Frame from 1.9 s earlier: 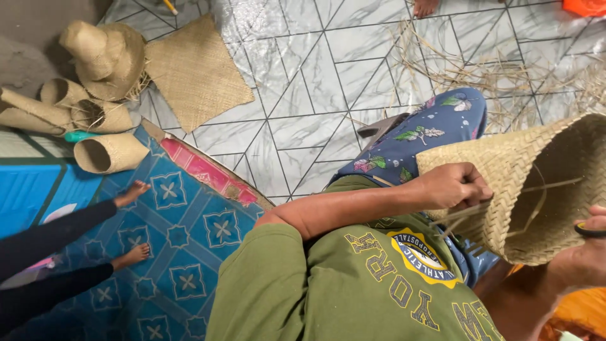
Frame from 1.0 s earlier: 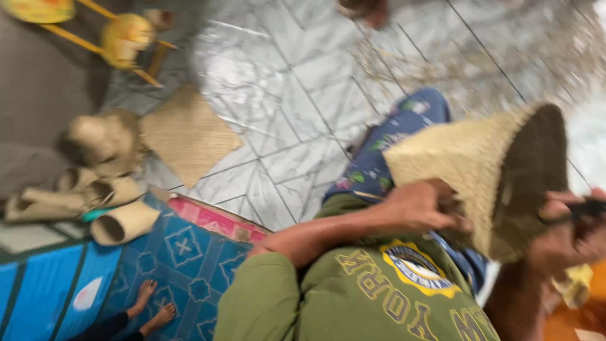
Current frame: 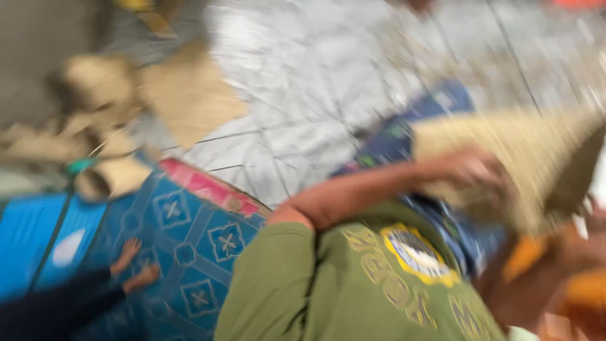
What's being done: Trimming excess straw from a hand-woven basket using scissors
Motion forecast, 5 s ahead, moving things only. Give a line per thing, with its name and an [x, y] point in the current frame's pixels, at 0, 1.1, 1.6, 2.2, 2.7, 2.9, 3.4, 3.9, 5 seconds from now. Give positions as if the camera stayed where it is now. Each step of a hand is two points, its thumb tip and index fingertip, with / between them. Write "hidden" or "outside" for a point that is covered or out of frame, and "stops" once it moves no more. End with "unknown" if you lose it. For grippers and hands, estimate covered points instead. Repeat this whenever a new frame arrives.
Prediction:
woven straw basket: [511, 166] [550, 182] [556, 184] [561, 179] [564, 182] [558, 182] [574, 185] [561, 160] [545, 144]
black-handled scissors with yellow pivot: hidden [520, 257] [515, 239] [504, 231] [508, 232] [507, 229] outside outside outside
left hand: [509, 191]/[513, 192] [535, 205]/[524, 206] [527, 211]/[520, 207] [521, 209]/[517, 203] [521, 215]/[521, 211] [518, 217]/[518, 213] [513, 208]/[506, 206] outside/[594, 199] [550, 181]/[554, 174]
right hand: outside/[603, 217] [514, 287]/[495, 264] [507, 270]/[494, 249] [491, 259]/[484, 244] [499, 262]/[488, 245] [493, 255]/[485, 244] outside [603, 269]/[601, 238] outside

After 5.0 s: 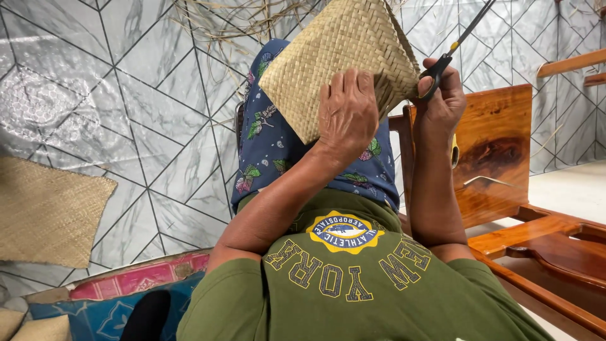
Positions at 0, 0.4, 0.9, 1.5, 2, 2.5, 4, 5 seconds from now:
woven straw basket: [341, 57] [349, 52] [350, 64] [358, 81] [371, 83] [369, 84] [384, 84] [351, 64]
black-handled scissors with yellow pivot: [454, 47] [408, 56] [408, 102] [416, 134] [398, 180] [399, 164] [492, 123] [407, 82]
left hand: [367, 87]/[365, 78] [339, 99]/[333, 79] [335, 119]/[339, 105] [363, 127]/[358, 131] [381, 134]/[377, 127] [373, 134]/[368, 127] [381, 132]/[376, 132] [372, 126]/[337, 98]
right hand: [423, 77]/[427, 67] [381, 85]/[396, 65] [381, 120]/[400, 97] [393, 150]/[407, 118] [412, 215]/[386, 198] [410, 197]/[386, 184] [467, 154]/[456, 125] [383, 104]/[409, 86]

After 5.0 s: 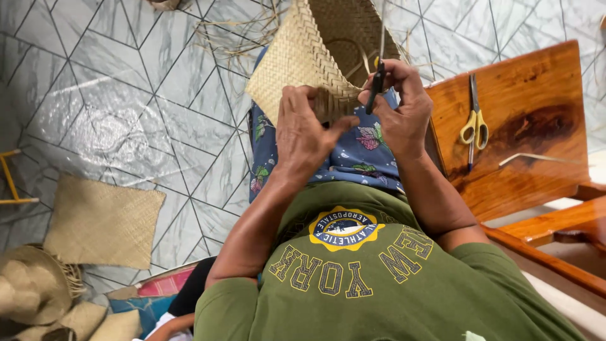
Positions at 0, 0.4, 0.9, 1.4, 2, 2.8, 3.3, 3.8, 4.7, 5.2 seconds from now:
woven straw basket: [322, 57] [304, 59] [301, 67] [320, 61] [335, 67] [348, 70] [350, 65] [355, 62] [359, 47] [361, 50]
black-handled scissors with yellow pivot: [380, 64] [364, 80] [366, 90] [366, 147] [373, 147] [374, 152] [368, 141] [369, 137] [422, 96] [401, 90]
left hand: [353, 114]/[316, 91] [322, 125]/[311, 108] [326, 121]/[322, 129] [334, 115]/[325, 114] [341, 119]/[329, 114] [348, 118]/[342, 117] [355, 122]/[349, 121] [362, 117]/[354, 117] [331, 81]/[327, 81] [365, 50]/[366, 14]
right hand: [361, 90]/[382, 68] [343, 105]/[363, 78] [344, 115]/[363, 86] [382, 181]/[366, 160] [391, 180]/[373, 165] [387, 183]/[368, 170] [376, 170]/[357, 161] [375, 166]/[358, 156] [394, 127]/[394, 95] [370, 112]/[382, 84]

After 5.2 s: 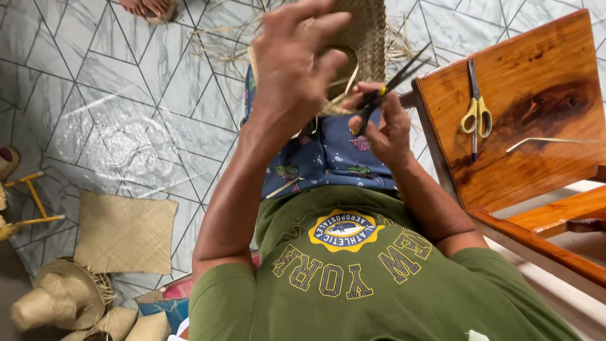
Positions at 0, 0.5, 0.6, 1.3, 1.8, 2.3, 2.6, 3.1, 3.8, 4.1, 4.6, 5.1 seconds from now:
woven straw basket: [336, 55] [318, 52] [317, 56] [328, 62] [326, 63] [329, 62] [329, 60] [330, 63] [333, 65] [333, 66] [328, 48] [332, 68]
black-handled scissors with yellow pivot: [382, 92] [377, 70] [382, 68] [364, 150] [358, 133] [361, 131] [363, 135] [357, 126] [355, 125] [357, 123] [419, 32] [403, 56]
left hand: [336, 57]/[333, 20] [307, 108]/[303, 93] [316, 114]/[312, 102] [324, 104]/[325, 105] [319, 102]/[318, 105] [321, 103]/[320, 105] [325, 105]/[323, 106] [333, 113]/[330, 115] [339, 108]/[336, 110] [338, 107]/[336, 109] [332, 114]/[317, 121] outside/[378, 2]
right hand: [352, 117]/[361, 88] [347, 101]/[360, 73] [352, 102]/[365, 73] [379, 182]/[368, 172] [374, 161]/[367, 157] [374, 158]/[371, 155] [379, 166]/[367, 158] [376, 157]/[362, 151] [367, 156]/[352, 146] [367, 154]/[354, 145] [415, 58]/[414, 27] [377, 96]/[379, 67]

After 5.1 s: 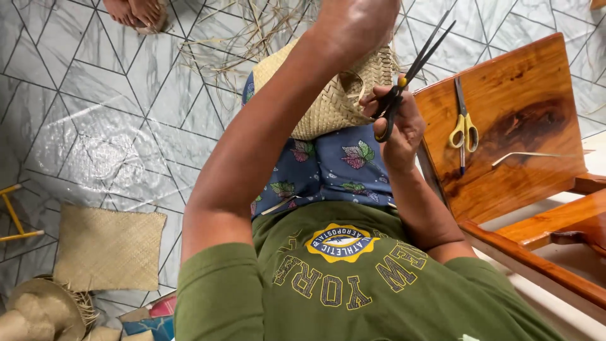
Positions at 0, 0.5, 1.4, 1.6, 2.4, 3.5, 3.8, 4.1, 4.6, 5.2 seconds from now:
woven straw basket: [331, 90] [312, 89] [298, 108] [299, 109] [301, 105] [307, 103] [306, 103] [305, 104] [308, 102] [294, 108]
black-handled scissors with yellow pivot: [402, 82] [419, 1] [305, 142] [310, 148] [323, 150] [325, 150] [324, 152] [323, 153] [316, 152] [348, 166]
left hand: [375, 21]/[376, 28] [316, 87]/[315, 79] [253, 117]/[257, 124] [265, 119]/[269, 125] [273, 117]/[279, 124] [279, 124]/[283, 131] [276, 126]/[280, 133] [266, 123]/[271, 130] [273, 128]/[276, 128] [237, 133]/[229, 104]
right hand: [377, 120]/[378, 90] [389, 40]/[420, 19] [313, 163]/[310, 138] [318, 169]/[315, 143] [331, 165]/[329, 145] [327, 165]/[331, 146] [332, 166]/[332, 150] [329, 174]/[325, 149] [321, 172]/[322, 146] [342, 192]/[344, 156]

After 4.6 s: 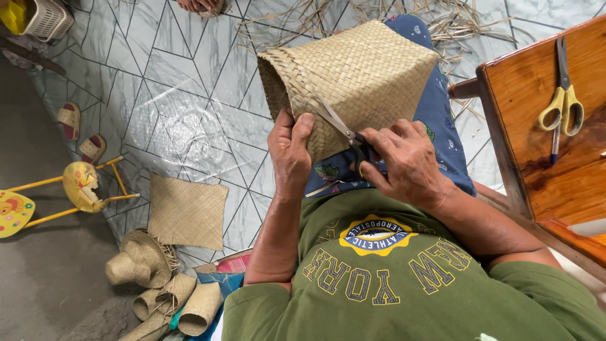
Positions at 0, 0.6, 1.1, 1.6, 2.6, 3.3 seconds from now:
woven straw basket: [346, 83] [332, 90] [330, 85] [332, 83] [330, 69] [334, 60]
black-handled scissors with yellow pivot: [352, 138] [388, 153] [389, 120] [389, 111] [432, 89] [406, 95]
left hand: [307, 113]/[311, 113] [274, 118]/[266, 88] [282, 131]/[274, 97] [285, 131]/[279, 117] [290, 115]/[284, 107] [292, 104]/[290, 66]
right hand: [358, 159]/[360, 132] [380, 182]/[384, 142] [377, 148]/[393, 105] [378, 138]/[394, 98] [406, 128]/[420, 84] [392, 121]/[397, 93]

